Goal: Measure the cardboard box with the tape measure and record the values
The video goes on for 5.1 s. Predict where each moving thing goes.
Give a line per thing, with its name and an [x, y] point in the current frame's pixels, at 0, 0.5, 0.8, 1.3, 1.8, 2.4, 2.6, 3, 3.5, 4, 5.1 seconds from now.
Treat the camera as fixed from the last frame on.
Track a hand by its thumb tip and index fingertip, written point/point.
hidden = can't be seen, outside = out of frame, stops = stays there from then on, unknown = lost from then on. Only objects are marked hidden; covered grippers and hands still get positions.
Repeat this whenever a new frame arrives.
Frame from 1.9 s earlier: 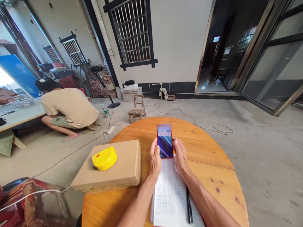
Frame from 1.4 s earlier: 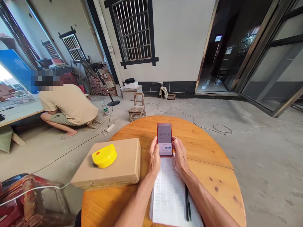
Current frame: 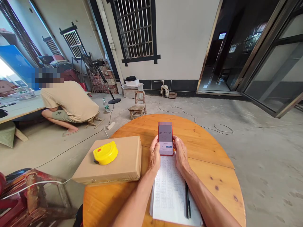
left hand: [159, 141]/[158, 136] [159, 142]/[159, 136] [159, 142]/[159, 136] [159, 142]/[159, 136] [160, 142]/[159, 136] [162, 145]/[160, 135] [162, 149]/[161, 135] stops

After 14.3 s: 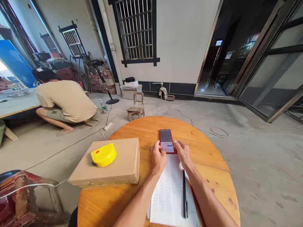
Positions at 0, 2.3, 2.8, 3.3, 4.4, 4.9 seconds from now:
black pen: [185, 194] [185, 194] [185, 194] [187, 194] outside outside
left hand: [161, 152]/[161, 141] [159, 150]/[158, 140] [164, 158]/[167, 146] [152, 222]/[165, 218] [153, 222]/[158, 213] [150, 220]/[155, 213]

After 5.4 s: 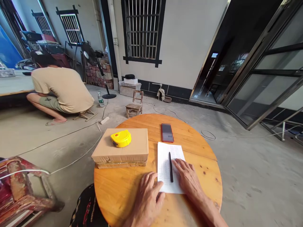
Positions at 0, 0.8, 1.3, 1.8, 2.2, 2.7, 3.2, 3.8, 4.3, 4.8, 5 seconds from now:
yellow tape measure: [121, 138] [121, 138] [121, 138] [123, 138] [118, 149] [143, 195] [155, 213] [168, 214] [165, 205] [161, 210] [160, 210]
left hand: [157, 193]/[163, 189] [156, 189]/[162, 183] [115, 153]/[108, 139] [127, 143]/[126, 131] [123, 152]/[121, 141] [131, 176]/[154, 188] outside/[160, 196] [155, 222]/[146, 185] [162, 214]/[160, 194] [157, 222]/[157, 201] [157, 220]/[159, 202]
right hand: [183, 172]/[171, 162] [176, 184]/[168, 173] [179, 189]/[175, 179] [179, 189]/[175, 179] [181, 190]/[177, 180] [176, 199]/[173, 184] [174, 217]/[165, 199] [177, 214]/[171, 188] [168, 211]/[174, 194] [162, 220]/[165, 193] [162, 217]/[164, 192]

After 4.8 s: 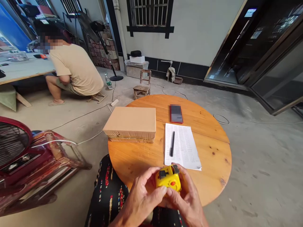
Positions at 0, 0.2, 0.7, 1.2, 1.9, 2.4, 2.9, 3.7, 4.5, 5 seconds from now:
yellow tape measure: [169, 179] [167, 179] [162, 176] [165, 143] [174, 156] [183, 162] [172, 190] [173, 215] [185, 226] [197, 165]
brown cardboard box: [131, 124] [131, 124] [131, 124] [132, 124] [136, 141] [135, 138] stops
left hand: [164, 188]/[165, 172] [165, 187]/[167, 173] [158, 185]/[160, 172] [112, 118]/[109, 113] [117, 151]/[110, 143] [112, 159]/[99, 147] [166, 203]/[164, 176] [159, 204]/[153, 200] [123, 197]/[120, 202] [86, 126]/[89, 133]
right hand: [169, 187]/[173, 166] [169, 185]/[172, 165] [162, 186]/[167, 164] [165, 144]/[167, 136] [179, 157]/[174, 144] [186, 163]/[182, 152] [175, 199]/[173, 171] outside/[169, 186] unknown

